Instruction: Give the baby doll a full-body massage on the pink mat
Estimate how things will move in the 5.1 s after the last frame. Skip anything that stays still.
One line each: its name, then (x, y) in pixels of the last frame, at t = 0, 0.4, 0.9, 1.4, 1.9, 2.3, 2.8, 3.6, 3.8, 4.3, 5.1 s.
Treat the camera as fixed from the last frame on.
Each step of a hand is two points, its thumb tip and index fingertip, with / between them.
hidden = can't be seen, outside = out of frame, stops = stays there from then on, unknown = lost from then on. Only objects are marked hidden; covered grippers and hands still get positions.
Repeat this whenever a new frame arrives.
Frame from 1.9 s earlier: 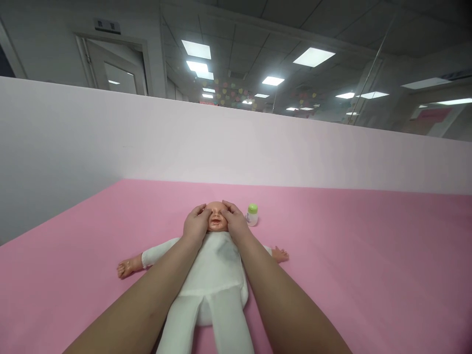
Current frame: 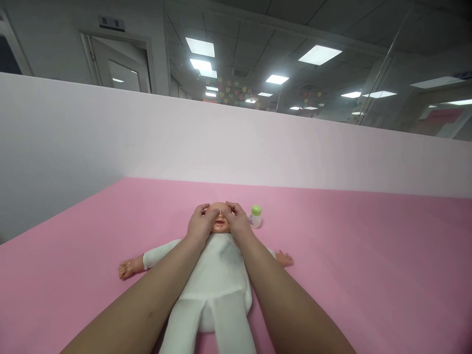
right hand: (223, 209)/(226, 203) (227, 207)/(226, 203) (228, 211)/(226, 202) (221, 210)/(226, 204) (227, 210)/(225, 202) (222, 209)/(225, 203) (227, 213)/(225, 202) (227, 210)/(225, 202) (224, 211)/(225, 202) (226, 207)/(225, 203) (217, 232)/(230, 205)

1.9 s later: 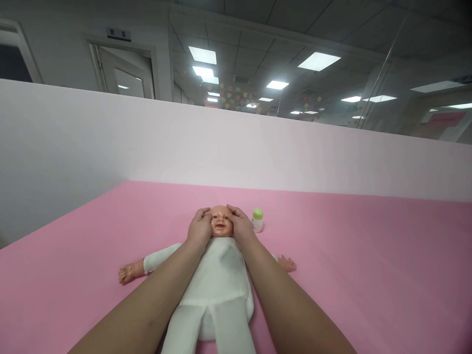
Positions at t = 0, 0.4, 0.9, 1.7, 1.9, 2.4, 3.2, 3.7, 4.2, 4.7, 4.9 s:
right hand: (228, 214)/(227, 206) (223, 213)/(226, 207) (229, 216)/(227, 206) (228, 214)/(226, 205) (225, 215)/(226, 205) (227, 211)/(226, 206) (218, 236)/(231, 209) (222, 231)/(228, 209) (220, 230)/(226, 210) (223, 226)/(227, 211) (229, 221)/(227, 212)

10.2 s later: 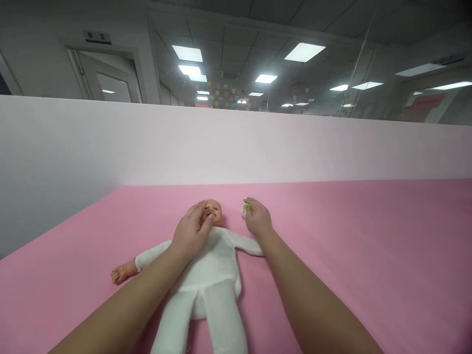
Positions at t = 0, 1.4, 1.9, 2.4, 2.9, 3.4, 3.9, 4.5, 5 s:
left hand: (212, 214)/(209, 201) (185, 223)/(201, 227) (186, 225)/(208, 228) (184, 226)/(204, 228) (189, 233)/(210, 234) (177, 227)/(200, 227) (171, 226)/(194, 224) (177, 230)/(198, 228) (182, 231)/(204, 230)
right hand: (250, 208)/(244, 199) (179, 288)/(178, 237) (193, 290)/(175, 261) (174, 341)/(172, 264) (168, 340)/(181, 254) outside/(173, 263) outside/(173, 264) (160, 338)/(180, 258) outside/(176, 257)

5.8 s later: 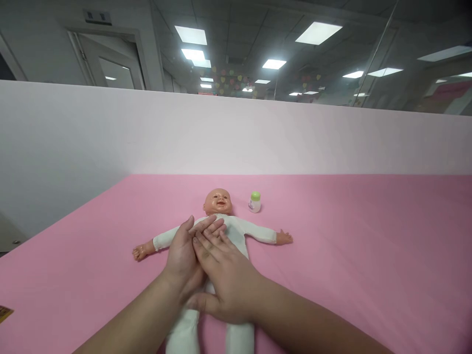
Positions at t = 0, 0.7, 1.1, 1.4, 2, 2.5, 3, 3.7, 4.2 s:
left hand: (196, 217)/(214, 217) (202, 235)/(207, 235) (205, 235)/(212, 235) (204, 241)/(212, 236) (224, 250)/(232, 230) (209, 232)/(209, 217) (209, 232)/(208, 218) (209, 234)/(210, 223) (222, 250)/(234, 245)
right hand: (182, 307)/(193, 239) (221, 297)/(204, 284) (222, 252)/(220, 226) (236, 234)/(236, 221) (235, 234)/(233, 225) (238, 236)/(236, 222) (214, 301)/(205, 256) (232, 234)/(234, 218) (232, 236)/(231, 219)

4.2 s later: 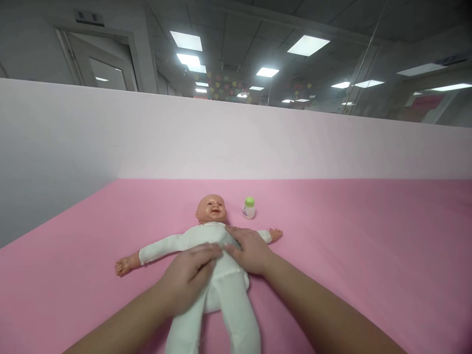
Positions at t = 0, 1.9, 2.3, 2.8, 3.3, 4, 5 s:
left hand: (214, 262)/(227, 255) (203, 246)/(208, 239) (219, 273)/(232, 261) (205, 246)/(206, 226) (204, 245)/(204, 227) (186, 241)/(186, 233) (152, 226)/(150, 226)
right hand: (225, 245)/(225, 227) (228, 237)/(225, 229) (230, 241)/(225, 234) (231, 249)/(226, 235) (207, 302)/(197, 291) (251, 241)/(249, 238) (275, 212)/(278, 215)

